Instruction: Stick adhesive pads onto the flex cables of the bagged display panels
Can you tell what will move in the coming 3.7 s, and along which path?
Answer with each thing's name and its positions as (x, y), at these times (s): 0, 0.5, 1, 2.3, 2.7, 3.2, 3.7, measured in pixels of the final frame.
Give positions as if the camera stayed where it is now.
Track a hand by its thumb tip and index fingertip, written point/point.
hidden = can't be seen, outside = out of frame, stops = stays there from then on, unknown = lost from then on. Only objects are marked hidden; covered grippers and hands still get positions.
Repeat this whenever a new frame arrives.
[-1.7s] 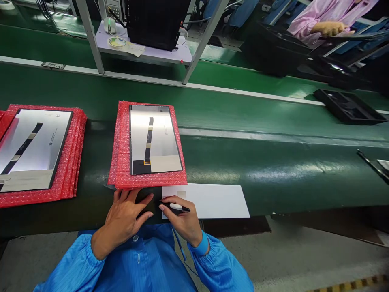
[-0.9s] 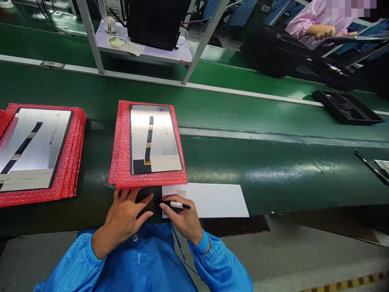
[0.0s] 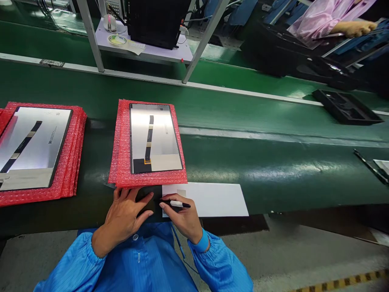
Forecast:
black tweezers with white band: (176, 204) (176, 203) (204, 199) (176, 152) stops
yellow tape piece: hidden hidden (168, 199) (148, 161) stops
left hand: (147, 208)/(152, 193) (147, 208)/(151, 193) (144, 213)/(149, 203) (132, 181)/(142, 168) (132, 182)/(141, 169) (132, 182)/(141, 168) (139, 196)/(150, 168)
right hand: (161, 202)/(161, 202) (161, 203)/(161, 202) (185, 197)/(189, 194) (159, 153)/(167, 154) (159, 154)/(166, 154) stops

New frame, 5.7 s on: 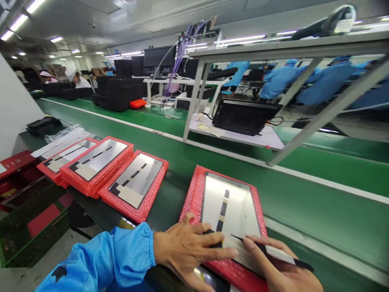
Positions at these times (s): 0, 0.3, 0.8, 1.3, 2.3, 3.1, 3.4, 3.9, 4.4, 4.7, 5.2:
black tweezers with white band: (274, 252) outside outside outside (276, 265) (267, 257) stops
grey adhesive pad: outside outside outside outside (227, 247) (221, 239) stops
left hand: outside/(233, 249) (211, 283)/(227, 252) outside outside (202, 248)/(212, 248) (201, 249)/(213, 247) (201, 247)/(214, 247) (201, 254)/(218, 248) (200, 254)/(214, 248) (201, 253)/(215, 249) (206, 270)/(222, 251)
right hand: (244, 238)/(247, 241) outside outside outside (252, 253)/(261, 255) (244, 247)/(253, 250) (244, 246)/(253, 250) (244, 246)/(253, 249) (243, 245)/(251, 249) stops

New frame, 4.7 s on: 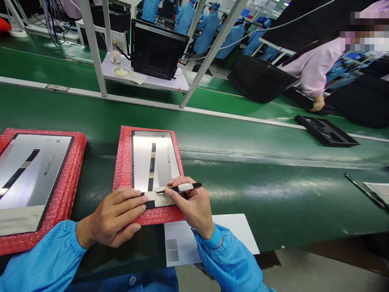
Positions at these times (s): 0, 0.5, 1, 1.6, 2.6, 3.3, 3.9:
black tweezers with white band: (182, 187) (181, 187) (184, 186) (184, 185) (194, 184) (196, 186) (204, 186)
left hand: (135, 221)/(147, 208) (142, 231)/(153, 204) (152, 244)/(159, 202) (131, 238)/(151, 209) (144, 220)/(147, 192) (127, 185)/(117, 195) (127, 185)/(116, 195)
right hand: (168, 188)/(173, 187) (167, 189)/(172, 188) (171, 185)/(175, 185) (170, 183)/(174, 184) (187, 180)/(184, 184) (181, 193)/(187, 201) (188, 189)/(192, 198)

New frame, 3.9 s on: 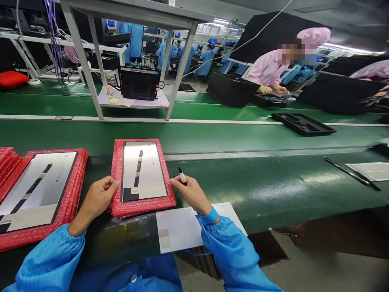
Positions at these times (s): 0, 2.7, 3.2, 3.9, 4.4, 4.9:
black tweezers with white band: (182, 177) hidden hidden (209, 214) (195, 227) (175, 226)
display panel on red bubble bag: (143, 171) (46, 184) (46, 184) (41, 187) stops
left hand: (122, 181)/(114, 192) (38, 194)/(30, 182) (27, 197)/(27, 186) (147, 262)/(155, 251) (152, 257)/(158, 240) (137, 258)/(148, 242)

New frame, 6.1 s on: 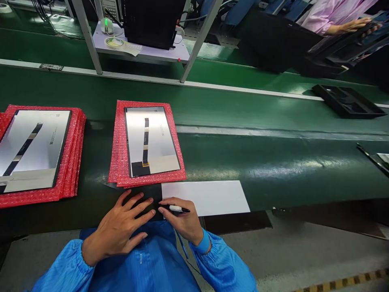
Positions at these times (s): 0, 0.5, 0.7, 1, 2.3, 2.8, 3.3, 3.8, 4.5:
black tweezers with white band: (174, 208) (174, 207) (174, 207) (174, 207) (182, 157) (171, 153) stops
yellow tape piece: hidden hidden hidden hidden (153, 169) (144, 164) stops
left hand: (144, 230)/(156, 212) (144, 229)/(156, 212) (144, 229)/(156, 212) (144, 229)/(156, 213) (135, 182)/(141, 173) (131, 187)/(140, 173) (131, 187)/(140, 172) (131, 189)/(140, 173) (136, 197)/(146, 173)
right hand: (160, 207)/(159, 204) (160, 207)/(159, 204) (160, 207)/(159, 204) (160, 206)/(158, 204) (165, 160)/(173, 158) (155, 157)/(163, 155) stops

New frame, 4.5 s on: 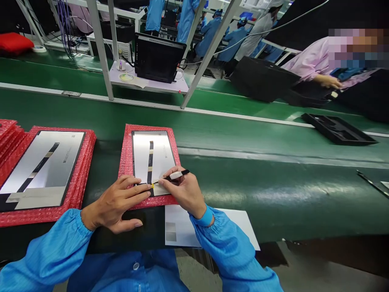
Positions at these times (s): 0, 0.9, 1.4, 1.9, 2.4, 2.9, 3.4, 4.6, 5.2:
black tweezers with white band: (172, 176) (174, 176) (174, 176) (216, 206) (202, 228) (193, 228) (194, 228) (195, 230) (195, 231)
left hand: (139, 219)/(150, 195) (139, 228)/(153, 200) (144, 220)/(155, 197) (152, 255)/(163, 243) (159, 261)/(177, 238) (161, 260)/(176, 234) (164, 256)/(182, 240) (153, 265)/(175, 235) (153, 264)/(175, 235)
right hand: (159, 180)/(165, 178) (163, 177)/(168, 177) (157, 179)/(166, 177) (201, 204)/(204, 203) (189, 227)/(190, 226) (182, 225)/(183, 224) (180, 227)/(183, 225) (183, 230)/(185, 228) (182, 230)/(184, 230)

